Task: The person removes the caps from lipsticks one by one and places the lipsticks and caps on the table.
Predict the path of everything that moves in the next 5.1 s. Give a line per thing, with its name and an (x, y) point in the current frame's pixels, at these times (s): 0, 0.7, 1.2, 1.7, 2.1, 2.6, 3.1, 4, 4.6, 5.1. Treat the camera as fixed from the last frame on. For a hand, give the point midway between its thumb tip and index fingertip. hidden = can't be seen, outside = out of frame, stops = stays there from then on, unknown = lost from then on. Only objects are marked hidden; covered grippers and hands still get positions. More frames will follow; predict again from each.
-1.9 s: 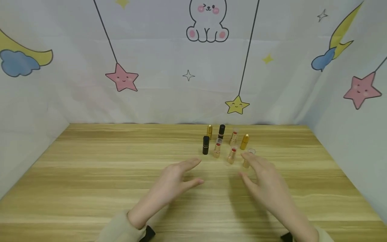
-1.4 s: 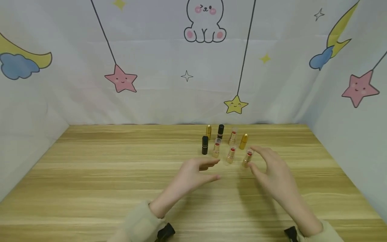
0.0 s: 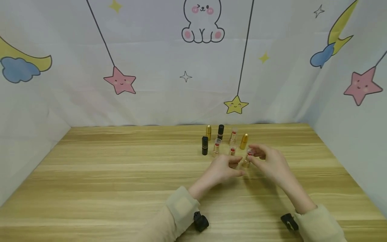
gold lipstick with red tip: (248, 160) (247, 161) (248, 164) (248, 168) (248, 169) (248, 170) (248, 170) (247, 170) (231, 169) (216, 169)
clear lipstick cap: (250, 154) (250, 155) (251, 158) (250, 162) (251, 162) (250, 163) (250, 164) (250, 164) (235, 164) (220, 162)
left hand: (240, 163) (242, 162) (245, 165) (245, 169) (244, 172) (244, 172) (244, 173) (243, 173) (230, 172) (216, 170)
right hand: (244, 150) (243, 152) (244, 158) (243, 162) (243, 163) (243, 165) (243, 165) (243, 163) (229, 163) (216, 160)

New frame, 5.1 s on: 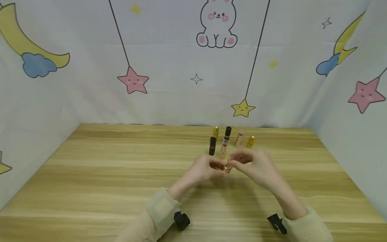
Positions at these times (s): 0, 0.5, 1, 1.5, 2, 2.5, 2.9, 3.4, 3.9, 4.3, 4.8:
gold lipstick with red tip: (228, 167) (217, 166) (202, 165) (184, 161) (163, 151) (152, 147) stops
clear lipstick cap: (231, 161) (220, 161) (206, 158) (198, 147) (182, 147) (175, 148) (168, 147) (162, 146) stops
left hand: (225, 170) (212, 170) (199, 168) (182, 164) (162, 153) (152, 150) (151, 148) (151, 147) (152, 149) stops
right hand: (226, 160) (216, 158) (203, 154) (191, 146) (179, 146) (170, 147) (164, 145) (158, 144) (157, 146) stops

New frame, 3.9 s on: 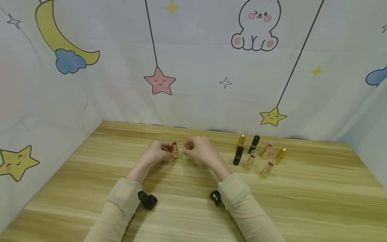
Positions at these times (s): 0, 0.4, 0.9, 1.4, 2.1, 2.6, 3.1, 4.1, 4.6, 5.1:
left hand: (174, 152) (173, 154) (173, 154) (174, 151) (177, 137) (197, 141) (222, 154) (235, 156) stops
right hand: (180, 150) (180, 152) (179, 152) (180, 147) (186, 141) (207, 140) (230, 142) (236, 147) stops

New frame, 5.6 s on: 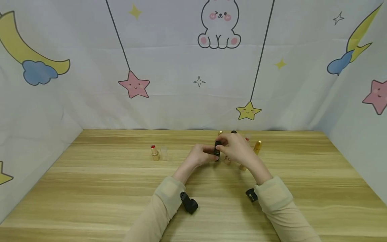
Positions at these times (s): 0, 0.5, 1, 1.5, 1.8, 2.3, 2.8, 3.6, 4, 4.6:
black lipstick with gold tube: (216, 155) (216, 150) (216, 148) (207, 150) (203, 152) (193, 156) (178, 160) (156, 162) (151, 162) (150, 163)
black lipstick cap: (218, 145) (219, 141) (219, 139) (212, 139) (211, 140) (206, 149) (192, 155) (171, 160) (166, 162) (161, 164)
left hand: (214, 153) (214, 151) (214, 149) (206, 152) (201, 154) (191, 159) (177, 162) (156, 163) (151, 162) (150, 163)
right hand: (212, 144) (213, 139) (213, 136) (207, 136) (206, 136) (201, 146) (187, 152) (167, 156) (161, 159) (157, 161)

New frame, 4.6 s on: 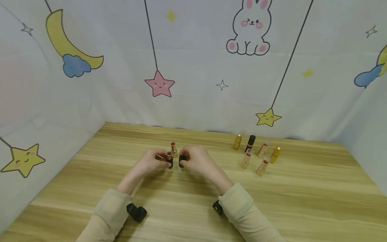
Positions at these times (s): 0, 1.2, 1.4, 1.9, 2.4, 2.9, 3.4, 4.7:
left hand: (169, 160) (169, 162) (170, 162) (170, 162) (169, 160) (170, 156) (171, 152) (190, 145)
right hand: (177, 159) (176, 161) (176, 162) (176, 161) (175, 159) (180, 156) (185, 155) (213, 146)

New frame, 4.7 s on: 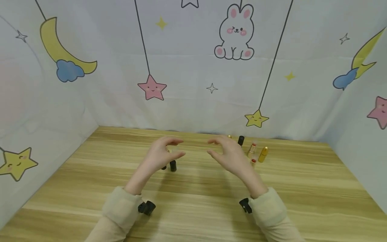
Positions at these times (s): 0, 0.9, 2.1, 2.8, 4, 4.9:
left hand: (181, 146) (214, 149) (231, 158) stops
right hand: (204, 146) (226, 147) (233, 150) (232, 151) (233, 149) (235, 144)

